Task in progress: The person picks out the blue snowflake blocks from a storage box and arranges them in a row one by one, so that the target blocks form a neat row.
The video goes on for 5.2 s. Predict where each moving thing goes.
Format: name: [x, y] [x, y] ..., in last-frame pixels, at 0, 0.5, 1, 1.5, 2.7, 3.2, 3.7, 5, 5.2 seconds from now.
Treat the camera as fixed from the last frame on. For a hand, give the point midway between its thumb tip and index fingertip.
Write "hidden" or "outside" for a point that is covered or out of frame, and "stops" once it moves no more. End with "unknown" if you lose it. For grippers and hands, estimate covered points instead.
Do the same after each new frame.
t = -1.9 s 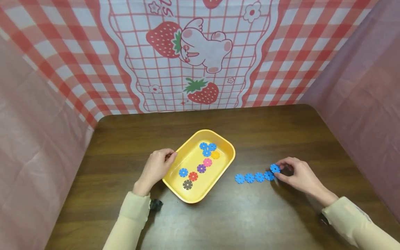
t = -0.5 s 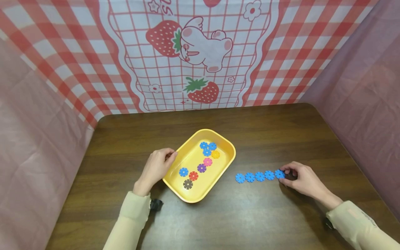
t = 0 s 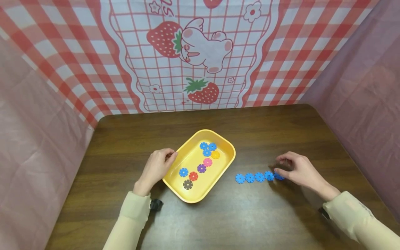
blue snowflake block: [184, 172] [184, 172] [184, 172] [184, 172] [185, 172] [185, 172] [186, 165] [251, 151] [263, 156]
right hand: [278, 165] [250, 151] [219, 149] [198, 158] [187, 172] [188, 173] [188, 165] [252, 153] [263, 157]

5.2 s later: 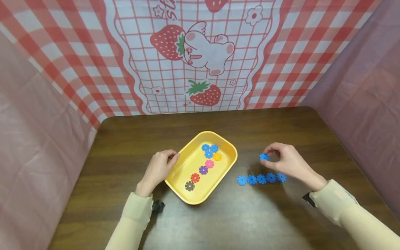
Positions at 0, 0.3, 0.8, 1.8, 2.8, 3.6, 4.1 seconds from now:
blue snowflake block: [264, 158] [276, 165] [288, 173] [291, 176] stops
right hand: [265, 158] [276, 164] [288, 171] [292, 172] [247, 150] [212, 153] [212, 154]

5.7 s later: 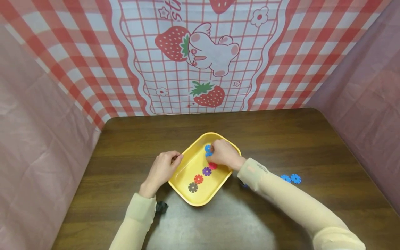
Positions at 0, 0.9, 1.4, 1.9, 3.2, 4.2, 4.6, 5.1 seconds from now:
blue snowflake block: [209, 154] [236, 147] [264, 148] [289, 158] [306, 177] stops
right hand: [216, 156] [238, 148] [266, 150] [290, 159] [307, 176] [282, 154] [248, 140] [220, 143]

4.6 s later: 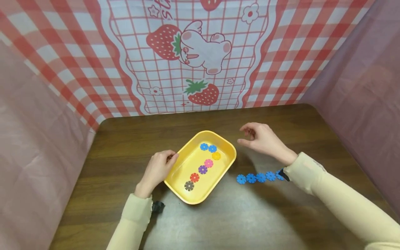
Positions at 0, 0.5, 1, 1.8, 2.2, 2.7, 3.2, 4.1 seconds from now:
blue snowflake block: [204, 147] [204, 147] [204, 147] [201, 149] [201, 150] [201, 149] [220, 139] [280, 143]
right hand: [242, 137] [215, 141] [208, 147] [208, 150] [208, 151] [205, 150] [223, 140] [282, 145]

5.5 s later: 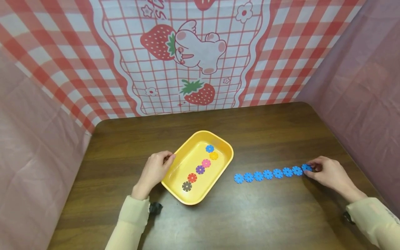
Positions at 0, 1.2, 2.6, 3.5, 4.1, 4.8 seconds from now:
right hand: [307, 168] [305, 156] [214, 145] [211, 151] [210, 152] [209, 147]

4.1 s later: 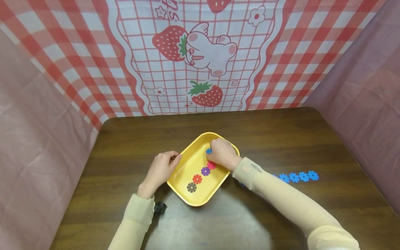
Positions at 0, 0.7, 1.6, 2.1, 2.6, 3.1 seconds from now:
blue snowflake block: [209, 151] [211, 147] [260, 136] [294, 140] [317, 155] hidden
right hand: [216, 154] [215, 148] [262, 137] [296, 141] [319, 156] unknown

